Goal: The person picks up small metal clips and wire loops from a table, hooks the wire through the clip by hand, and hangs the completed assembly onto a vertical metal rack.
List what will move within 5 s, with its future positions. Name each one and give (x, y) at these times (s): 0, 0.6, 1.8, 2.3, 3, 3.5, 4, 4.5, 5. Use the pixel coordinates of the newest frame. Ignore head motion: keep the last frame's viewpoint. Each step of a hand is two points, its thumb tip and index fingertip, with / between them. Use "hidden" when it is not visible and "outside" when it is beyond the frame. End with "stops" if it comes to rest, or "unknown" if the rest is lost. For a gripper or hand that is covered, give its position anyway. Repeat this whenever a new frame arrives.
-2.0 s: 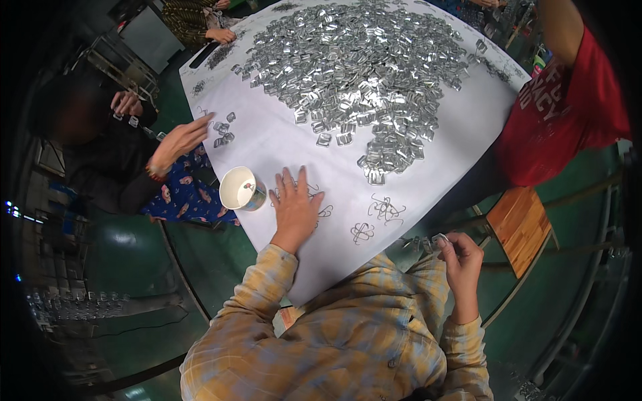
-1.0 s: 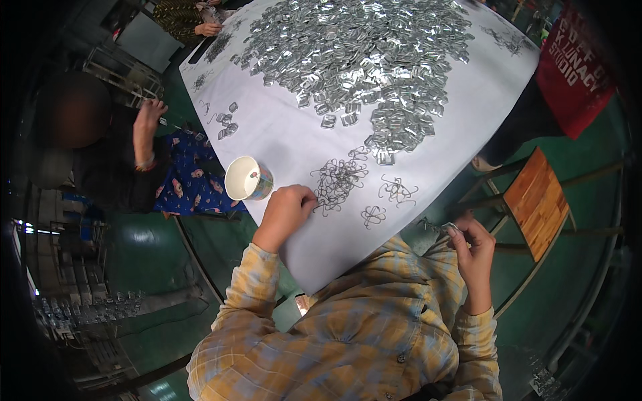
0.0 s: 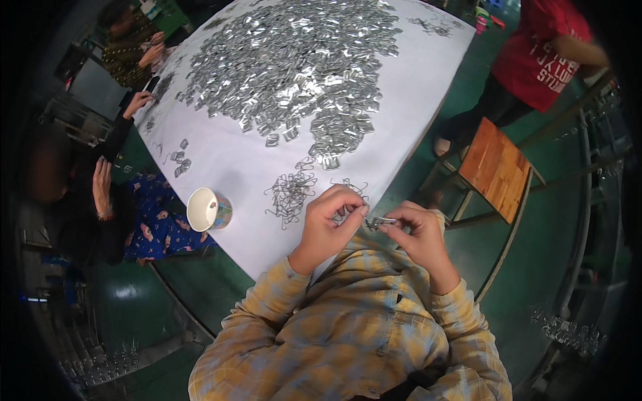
chain of linked metal clips and wire hooks: (379, 223) (388, 220) (391, 221) (383, 234) (386, 215) (389, 212) (390, 203) (379, 210) (378, 211)
small silver metal clip: hidden hidden hidden (334, 161) (390, 199) (398, 204) (398, 199) (387, 202) (382, 207)
left hand: (363, 210)/(361, 207) (380, 209)/(377, 208) (382, 216)/(381, 212) (381, 232)/(377, 231) (383, 217)/(380, 213) (351, 195)/(351, 193) (303, 166)/(302, 165) (308, 179)/(305, 177) (371, 202)/(370, 198)
right hand: (382, 229)/(385, 219) (387, 226)/(390, 217) (395, 227)/(396, 217) (347, 167)/(336, 160) (391, 203)/(390, 198) (399, 211)/(398, 204) (399, 206)/(397, 200) (389, 208)/(388, 205) (384, 212)/(384, 208)

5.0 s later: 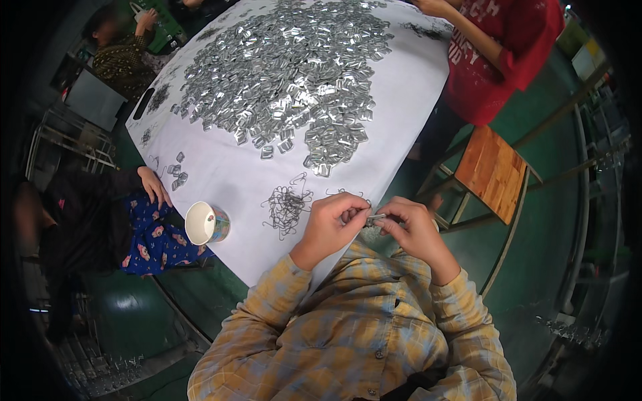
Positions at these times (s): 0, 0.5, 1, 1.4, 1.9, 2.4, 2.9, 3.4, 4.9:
chain of linked metal clips and wire hooks: (373, 221) (371, 224) (374, 234) (378, 232) (373, 221) (375, 216) (378, 209) (385, 205) (381, 210)
small silver metal clip: hidden hidden hidden (347, 152) (374, 179) (379, 200) (382, 203) (390, 200) (387, 205)
left hand: (366, 212)/(365, 208) (365, 223)/(364, 219) (367, 233)/(366, 231) (372, 232)/(372, 229) (365, 216)/(365, 214) (370, 215)/(371, 210) (336, 194)/(337, 191) (290, 175)/(290, 177) (296, 178)/(297, 178)
right hand: (379, 221)/(379, 217) (378, 220)/(376, 210) (348, 160)/(341, 143) (348, 164)/(344, 147) (371, 191)/(374, 186) (382, 207)/(385, 200) (387, 209)/(391, 206) (393, 208)/(398, 204) (390, 213)/(396, 208)

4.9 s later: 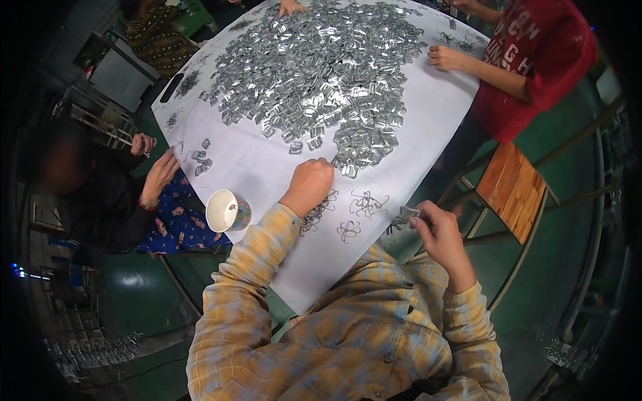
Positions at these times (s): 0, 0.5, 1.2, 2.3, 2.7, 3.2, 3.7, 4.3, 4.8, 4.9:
chain of linked metal clips and wire hooks: (403, 217) (402, 217) (399, 218) (398, 223) (403, 224) (405, 234) (408, 236) (405, 222) stops
small silver metal clip: hidden hidden hidden hidden hidden (393, 143) (410, 144) (409, 203) (405, 207) (406, 207)
left hand: (322, 176)/(323, 176) (316, 168)/(315, 168) (314, 175)/(314, 173) (394, 217)/(392, 214) (396, 221)/(397, 217) (397, 232)/(397, 228) (402, 233)/(401, 231) (403, 220)/(403, 216) stops
right hand: (412, 220)/(418, 216) (410, 221)/(416, 216) (406, 221)/(410, 215) (405, 226)/(409, 224) (408, 180)/(407, 174) (389, 149)/(394, 141) (404, 151)/(405, 144) (409, 209)/(410, 203) (405, 215)/(406, 205) (406, 215)/(408, 207)

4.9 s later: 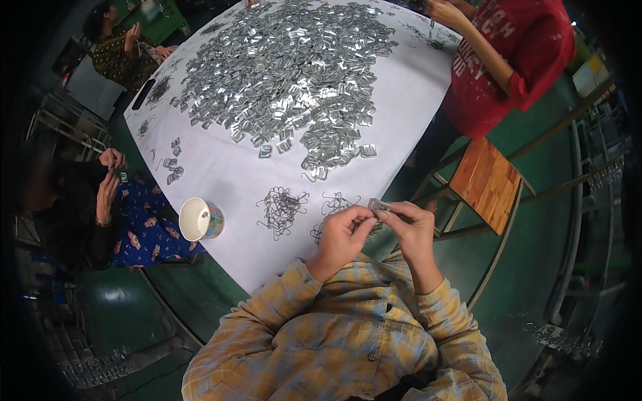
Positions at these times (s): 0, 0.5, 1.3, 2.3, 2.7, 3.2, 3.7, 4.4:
chain of linked metal clips and wire hooks: (376, 223) (383, 212) (379, 217) (373, 223) (374, 225) (385, 215) stops
small silver metal clip: (378, 206) (392, 206) (389, 210) hidden hidden hidden hidden hidden
small silver metal clip: (368, 151) (368, 151) (368, 151) (368, 151) (371, 146) (390, 202) (397, 208) (397, 209)
left hand: (373, 220)/(374, 217) (304, 185)/(308, 179) (307, 183)/(308, 181) (370, 214)/(368, 210) (367, 220)/(367, 215) (378, 216)/(378, 210) (336, 191)/(329, 169) (263, 194)/(267, 186)
right hand: (379, 214)/(381, 205) (393, 215)/(395, 208) (391, 217)/(394, 211) (382, 193)/(380, 182) (371, 156)/(373, 147) (389, 212)/(393, 209) (402, 217)/(407, 212) (403, 219)/(407, 213)

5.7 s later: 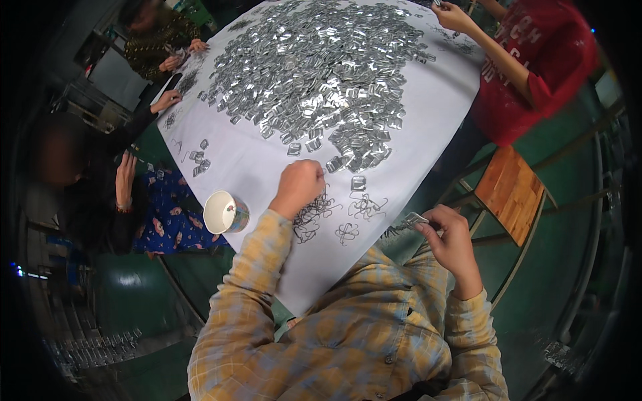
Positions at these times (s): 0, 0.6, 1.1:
chain of linked metal clips and wire hooks: (406, 224) (393, 234) (390, 236)
small silver metal clip: (416, 220) (397, 231) hidden
left hand: (318, 177)/(317, 176) (386, 222)/(385, 218) (386, 229)/(384, 227)
right hand: (420, 226)/(425, 222) (400, 238)/(404, 230) (401, 238)/(400, 227)

